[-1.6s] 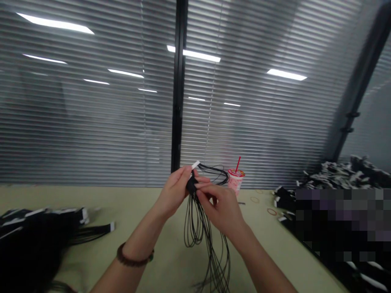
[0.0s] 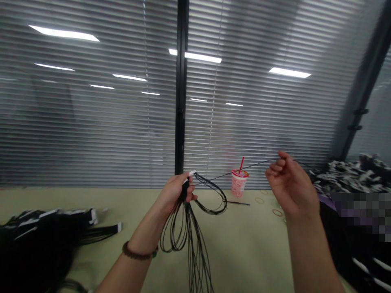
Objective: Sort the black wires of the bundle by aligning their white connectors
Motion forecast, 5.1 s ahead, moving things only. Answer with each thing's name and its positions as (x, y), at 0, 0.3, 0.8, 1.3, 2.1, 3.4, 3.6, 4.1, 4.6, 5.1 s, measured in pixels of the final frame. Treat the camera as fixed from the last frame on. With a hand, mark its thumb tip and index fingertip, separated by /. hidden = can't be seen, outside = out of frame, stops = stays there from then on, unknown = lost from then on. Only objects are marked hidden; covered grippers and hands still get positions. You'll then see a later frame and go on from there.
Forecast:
black wire bundle with white connectors: (188, 212) (188, 211) (187, 213) (188, 215) (187, 216) (183, 209) (181, 211) (187, 205) (199, 217) (200, 217)
left hand: (192, 174)/(192, 180) (191, 174)/(192, 182) (195, 175)/(197, 185) (194, 175)/(197, 186) (198, 177)/(198, 189) (189, 169)/(189, 178) (189, 171)/(189, 181) (190, 174)/(194, 174) (201, 180)/(206, 180) (205, 184)/(208, 188)
right hand: (287, 159)/(282, 154) (262, 165)/(258, 154) (203, 197)/(203, 209) (207, 194)/(204, 205) (203, 198)/(205, 208) (210, 191)/(215, 182) (216, 183)/(221, 189) (212, 186)/(218, 190) (202, 193)/(201, 197) (203, 195)/(200, 196)

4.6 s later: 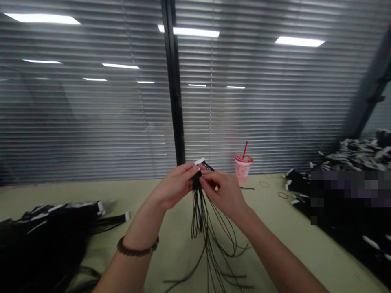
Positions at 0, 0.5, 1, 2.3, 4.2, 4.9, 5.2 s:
black wire bundle with white connectors: (200, 205) (202, 204) (203, 203) (190, 198) (190, 210) (191, 214) (193, 215)
left hand: (201, 167)/(206, 167) (205, 171)/(209, 175) (207, 171)/(209, 177) (188, 167)/(189, 166) (204, 172)/(207, 177) stops
right hand: (203, 180)/(202, 185) (204, 182)/(201, 184) (204, 181)/(203, 185) (268, 154)/(262, 149) (283, 146)/(282, 150) (233, 165)/(230, 166) (207, 184)/(205, 192)

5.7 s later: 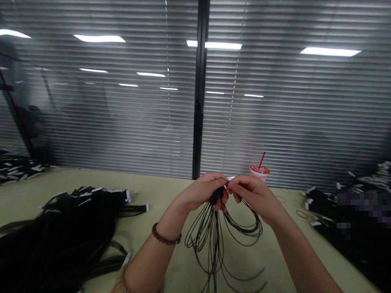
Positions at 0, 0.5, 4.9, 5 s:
black wire bundle with white connectors: (214, 216) (217, 216) (231, 217) (229, 220)
left hand: (229, 181)/(230, 188) (230, 180)/(232, 187) (154, 180)/(155, 177) (181, 187)/(181, 182)
right hand: (230, 184)/(229, 193) (231, 183)/(231, 193) (242, 178)/(242, 184) (240, 179)/(240, 186)

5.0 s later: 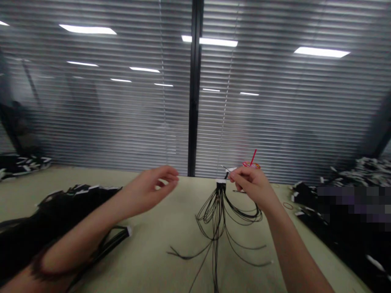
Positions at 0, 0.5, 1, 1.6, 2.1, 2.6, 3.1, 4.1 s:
black wire bundle with white connectors: (219, 210) (217, 203) (214, 206) (210, 206) (207, 204) (204, 204) (204, 204) (205, 207)
left hand: (176, 182)/(176, 178) (224, 181)/(217, 184) (222, 172)/(225, 180) (217, 165)/(217, 175) (215, 166)/(217, 179) (211, 163)/(213, 173) (211, 163)/(212, 174) (215, 167)/(214, 177)
right hand: (230, 174)/(230, 180) (229, 175)/(229, 180) (229, 174)/(230, 182) (224, 174)/(223, 181) stops

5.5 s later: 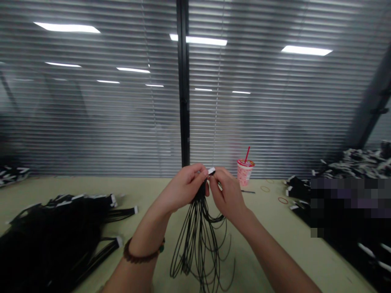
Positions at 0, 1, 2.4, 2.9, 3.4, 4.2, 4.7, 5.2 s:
black wire bundle with white connectors: (199, 215) (178, 197) (195, 200) (198, 200) (199, 201) (190, 194) (195, 199) (194, 205)
left hand: (211, 172)/(209, 184) (181, 154)/(185, 161) (196, 158)/(200, 163) (199, 159)/(203, 162) (200, 159)/(204, 162) (184, 156)/(187, 159) (197, 162)/(198, 168) (200, 165)/(201, 173)
right hand: (212, 179)/(212, 187) (218, 173)/(217, 173) (221, 174)/(221, 174) (202, 186)/(200, 192) (205, 188)/(203, 189) (299, 156)/(294, 149) (234, 166)/(230, 166) (211, 182)/(212, 191)

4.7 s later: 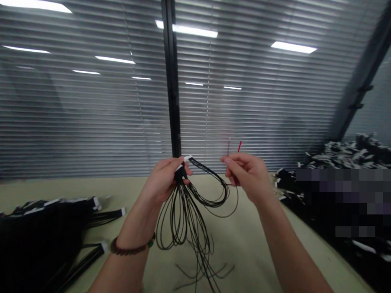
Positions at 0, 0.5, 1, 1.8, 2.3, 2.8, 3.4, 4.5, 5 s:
black wire bundle with white connectors: (186, 198) (185, 203) (187, 204) (188, 205) (189, 206) (188, 207) (189, 206) (190, 210) (173, 194)
left hand: (188, 159)/(189, 165) (191, 161)/(192, 170) (192, 162)/(194, 171) (194, 162)/(194, 169) (194, 161)/(194, 169) (194, 161)/(194, 169) (195, 162)/(196, 171) (199, 164)/(200, 175) (173, 151)/(178, 159)
right hand: (226, 162)/(222, 161) (203, 178)/(204, 188) (202, 178)/(203, 187) (203, 181)/(202, 187) (203, 180)/(202, 187) (203, 180)/(203, 187) (203, 176)/(203, 183) (203, 176)/(202, 184) (210, 172)/(216, 169)

